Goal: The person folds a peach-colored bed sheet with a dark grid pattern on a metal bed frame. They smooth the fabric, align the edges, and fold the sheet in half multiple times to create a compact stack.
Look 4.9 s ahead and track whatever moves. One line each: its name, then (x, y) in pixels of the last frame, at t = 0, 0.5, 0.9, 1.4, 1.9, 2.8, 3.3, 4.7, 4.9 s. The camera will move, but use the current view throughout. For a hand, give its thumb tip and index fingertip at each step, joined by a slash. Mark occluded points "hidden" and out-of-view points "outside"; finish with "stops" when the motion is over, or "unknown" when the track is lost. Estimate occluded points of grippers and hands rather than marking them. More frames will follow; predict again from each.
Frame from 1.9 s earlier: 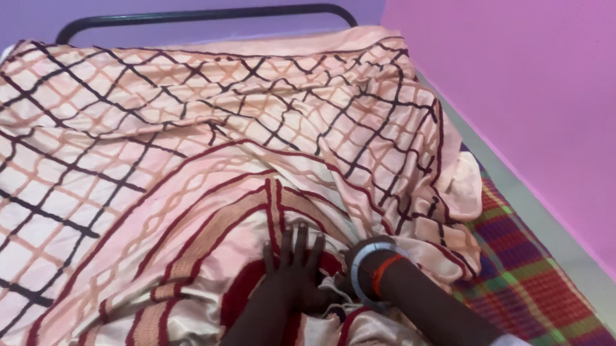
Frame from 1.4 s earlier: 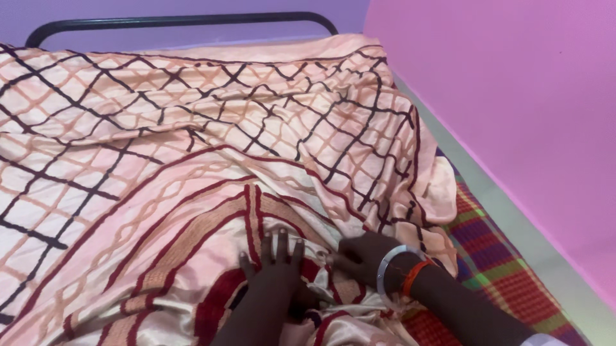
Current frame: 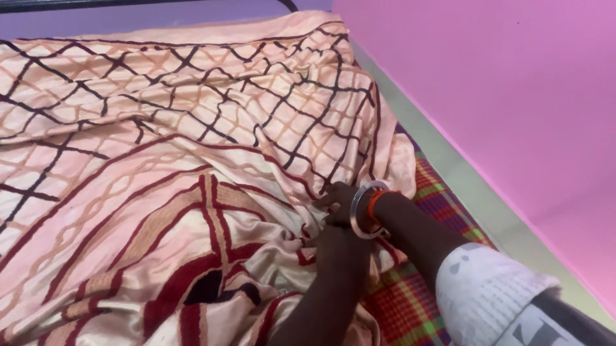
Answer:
peach bed sheet with dark grid pattern: (193, 171) (195, 171) (200, 166) (200, 182) (178, 202) (188, 199) (204, 195) (190, 197) (189, 191)
left hand: (370, 265)/(360, 247) (337, 250)/(325, 230) (319, 226)/(320, 226) (326, 239)/(332, 230) (387, 281)/(377, 248) outside (327, 236)/(319, 234) (316, 278)/(290, 255) (315, 278)/(288, 253)
right hand: (329, 219)/(316, 203) (327, 221)/(316, 212) (319, 219)/(306, 213) (357, 274)/(337, 247) (372, 266)/(371, 267) (389, 261)/(362, 235) (363, 267)/(355, 235) (322, 276)/(342, 242) (322, 276)/(344, 240)

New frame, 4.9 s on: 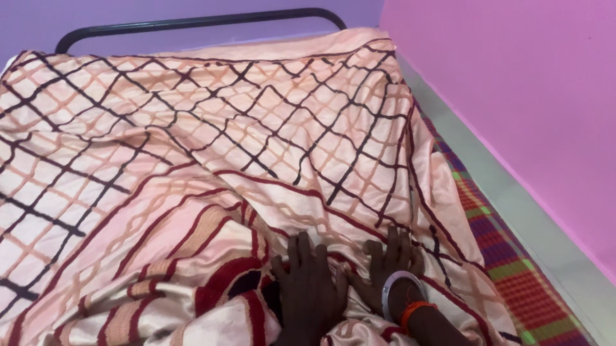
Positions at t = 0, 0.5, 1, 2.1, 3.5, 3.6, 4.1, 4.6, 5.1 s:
peach bed sheet with dark grid pattern: (236, 187) (236, 188) (244, 188) (270, 159) (284, 142) (286, 139) (285, 142) (282, 142) (288, 134)
left hand: (342, 270)/(319, 246) (346, 273)/(323, 243) (346, 293)/(329, 264) (354, 171)/(349, 140) (352, 162)/(342, 139) (353, 161)/(342, 139) (355, 161)/(344, 137) (356, 162)/(349, 136) (357, 165)/(347, 141)
right hand: (350, 273)/(372, 241) (352, 271)/(370, 239) (347, 272)/(372, 239) (379, 169)/(387, 140) (419, 113)/(409, 126) (411, 104)/(398, 115) (414, 95)/(395, 108) (447, 113)/(450, 108) (373, 123)/(387, 103)

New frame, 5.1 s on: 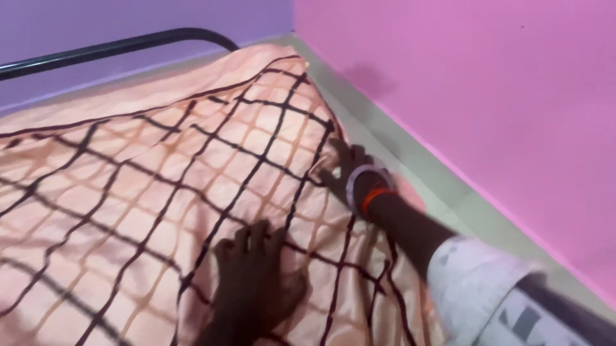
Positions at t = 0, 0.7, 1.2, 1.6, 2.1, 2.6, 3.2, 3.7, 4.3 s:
peach bed sheet with dark grid pattern: (193, 226) (235, 192) (226, 189) (236, 181) (236, 166) (234, 171) (224, 162) (237, 149) (230, 137)
left hand: (302, 271)/(283, 233) (321, 171)/(316, 139) (327, 162)/(324, 137) (327, 166)/(323, 140) (328, 167)/(324, 136) (325, 166)/(321, 137) (309, 165)/(312, 147) (313, 169)/(318, 149) (305, 177)/(314, 154)
right hand: (322, 176)/(337, 142) (339, 226)/(353, 178) (335, 210)/(347, 178) (332, 182)/(338, 160) (331, 188)/(344, 160) (334, 169)/(342, 168) (324, 176)/(338, 176) (325, 185)/(335, 186) (314, 192)/(326, 188)

